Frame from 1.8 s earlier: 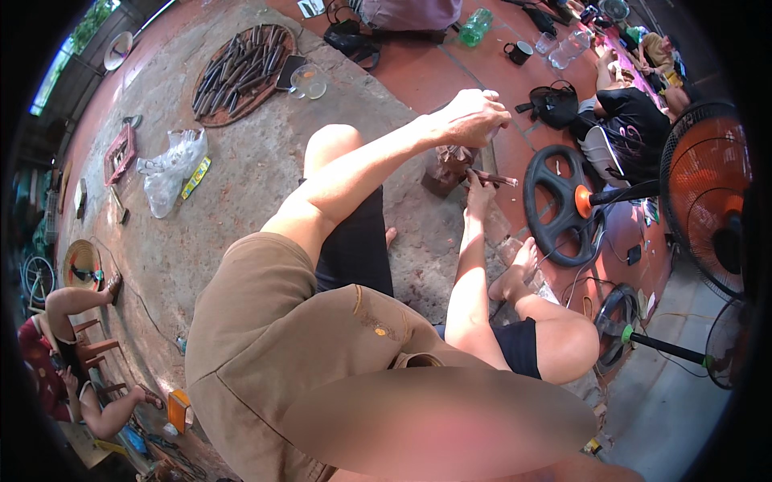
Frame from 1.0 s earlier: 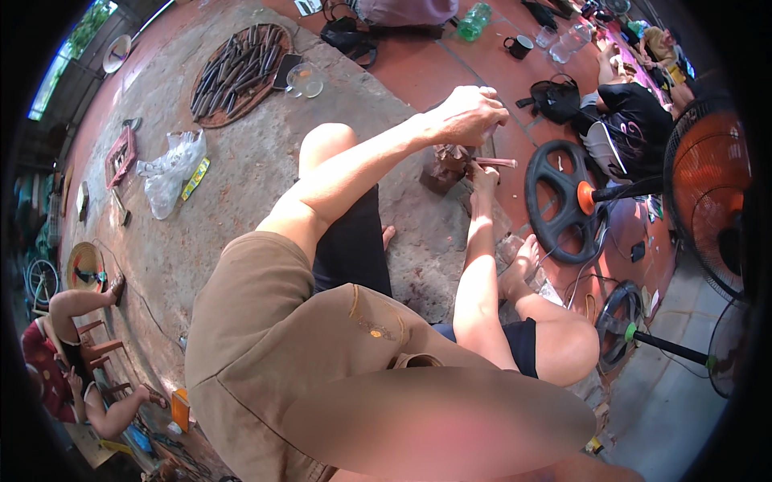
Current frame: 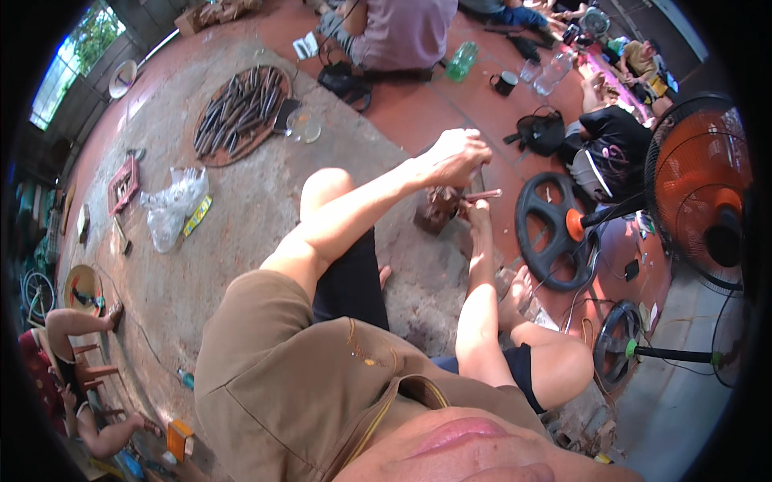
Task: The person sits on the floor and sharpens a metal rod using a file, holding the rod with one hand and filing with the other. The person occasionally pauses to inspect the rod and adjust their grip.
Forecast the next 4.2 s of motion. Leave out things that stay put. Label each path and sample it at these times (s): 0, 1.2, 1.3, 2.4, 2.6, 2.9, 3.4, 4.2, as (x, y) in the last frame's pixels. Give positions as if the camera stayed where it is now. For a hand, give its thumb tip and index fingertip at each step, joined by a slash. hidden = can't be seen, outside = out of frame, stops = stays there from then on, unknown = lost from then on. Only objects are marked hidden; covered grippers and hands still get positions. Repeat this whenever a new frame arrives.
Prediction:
left hand: (477, 167)/(483, 162) (472, 164)/(478, 160) (475, 166)/(481, 163) (487, 173)/(495, 162) (490, 172)/(495, 162) (497, 170)/(502, 160) (489, 178)/(498, 168) (473, 162)/(484, 159)

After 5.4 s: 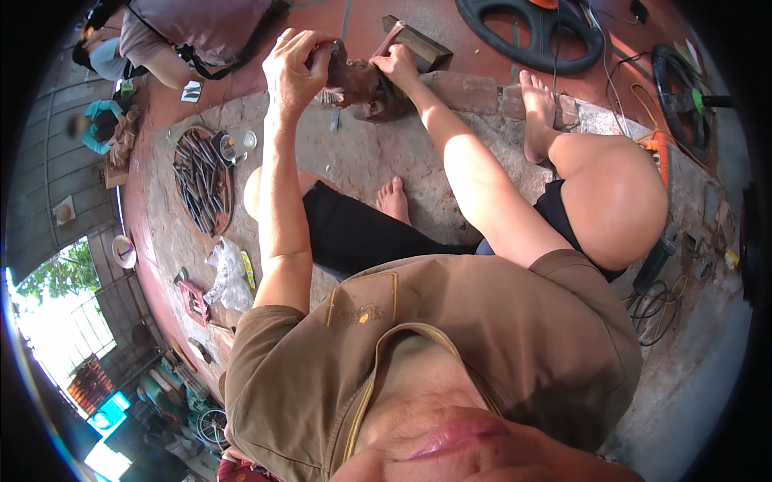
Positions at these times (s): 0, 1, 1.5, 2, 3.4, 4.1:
wooden-handled carving chisel: (386, 43) (398, 48) (379, 41) (411, 70) (427, 75) (428, 83)
right hand: (369, 60)/(379, 57) (380, 70)/(392, 64) (363, 63)/(377, 59) (392, 89)/(402, 90) (401, 88)/(403, 88) (404, 97)/(408, 97)

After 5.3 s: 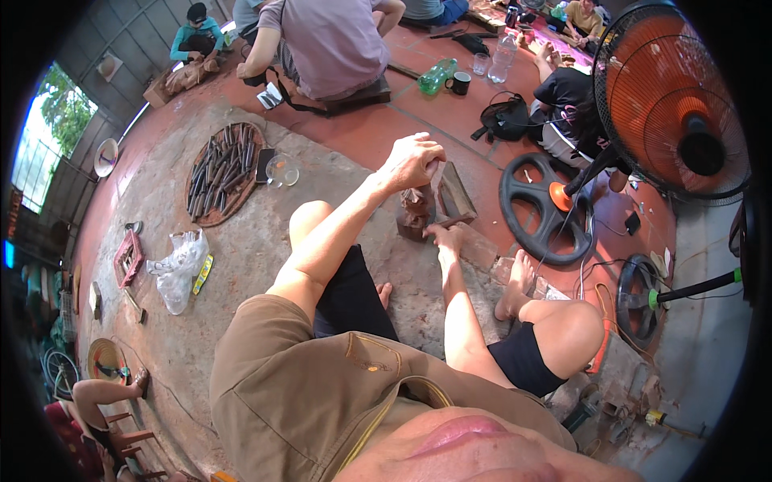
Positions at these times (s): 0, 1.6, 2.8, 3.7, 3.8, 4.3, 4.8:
wooden-handled carving chisel: (450, 223) (477, 240) (467, 241) stops
right hand: (430, 227)/(432, 226) (457, 234)/(457, 235) (448, 234)/(451, 232) stops

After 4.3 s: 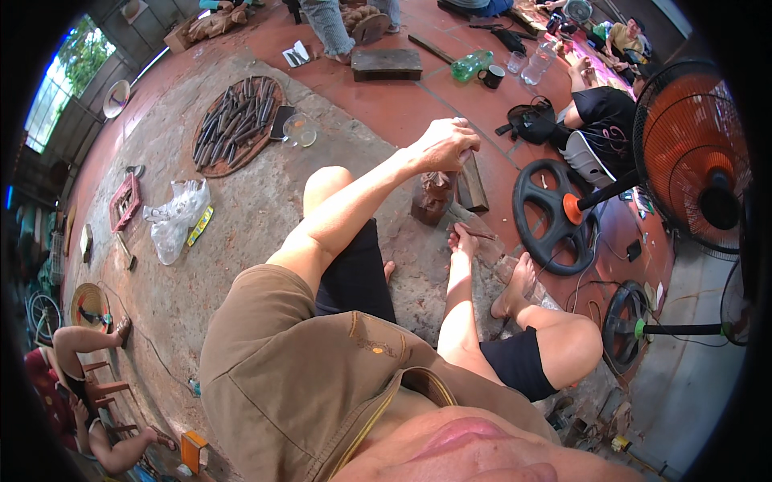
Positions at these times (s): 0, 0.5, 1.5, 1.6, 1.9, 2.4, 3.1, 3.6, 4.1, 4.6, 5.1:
wooden-handled carving chisel: (473, 233) (474, 233) (474, 233) (470, 234) (474, 232) (474, 229) (464, 213) (464, 213) (470, 205) (470, 195) (473, 193)
right hand: (457, 222)/(459, 221) (457, 223)/(459, 222) (458, 225)/(460, 223) (456, 225)/(458, 223) (456, 222)/(459, 220) (458, 217)/(461, 215) (457, 205)/(455, 205) (448, 205)/(446, 208) (452, 201)/(454, 205) stops

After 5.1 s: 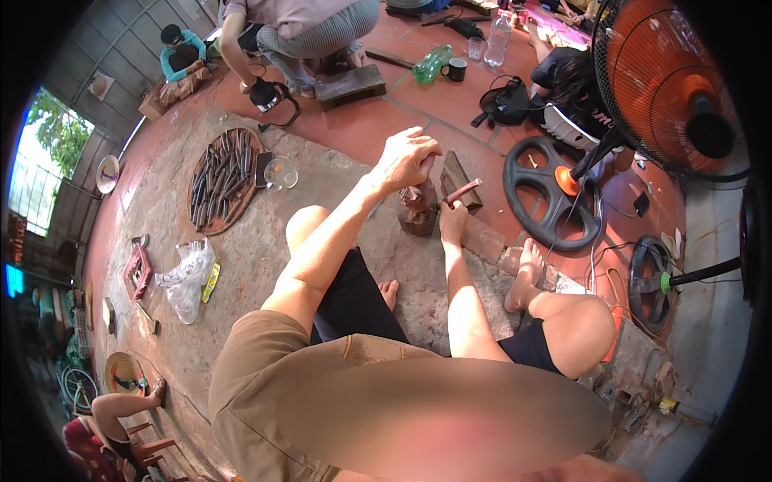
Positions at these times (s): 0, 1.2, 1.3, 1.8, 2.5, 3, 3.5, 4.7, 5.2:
wooden-handled carving chisel: (458, 194) (458, 192) (457, 190) (459, 193) (467, 193) (463, 203) (446, 177) hidden hidden
left hand: (429, 159)/(435, 155) (431, 153)/(441, 153) (432, 153)/(442, 153) (432, 158)/(440, 153) (436, 160)/(441, 152) (432, 152)/(440, 150) (424, 152)/(434, 152) (467, 139)/(467, 129) (465, 153)/(465, 143)
right hand: (441, 201)/(445, 205) (436, 199)/(439, 204) (436, 195)/(441, 200) (440, 188)/(444, 191) (446, 195)/(450, 199) (440, 205)/(442, 211) (427, 178)/(434, 184) (466, 194)/(467, 191) (472, 188)/(470, 189)

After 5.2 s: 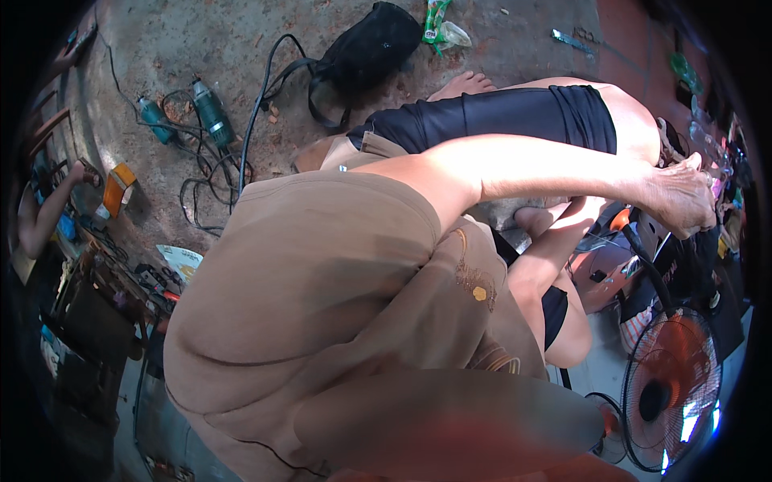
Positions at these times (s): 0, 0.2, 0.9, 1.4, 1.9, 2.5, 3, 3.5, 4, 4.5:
left hand: (685, 227)/(691, 225) (692, 211)/(699, 208) (346, 65)/(328, 48) (341, 73)/(330, 50) (349, 75)/(327, 51) (351, 73)/(331, 45) (351, 72)/(330, 44) (353, 68)/(330, 40) (353, 66)/(331, 36) (426, 33)/(419, 6)
right hand: (623, 159)/(619, 152) (622, 159)/(617, 153) (620, 162)/(615, 156) (621, 159)/(615, 153) (621, 158)/(616, 154) (621, 157)/(616, 153) (621, 158)/(615, 154) (620, 158)/(614, 154) (619, 155)/(613, 152) (618, 144)/(612, 139)

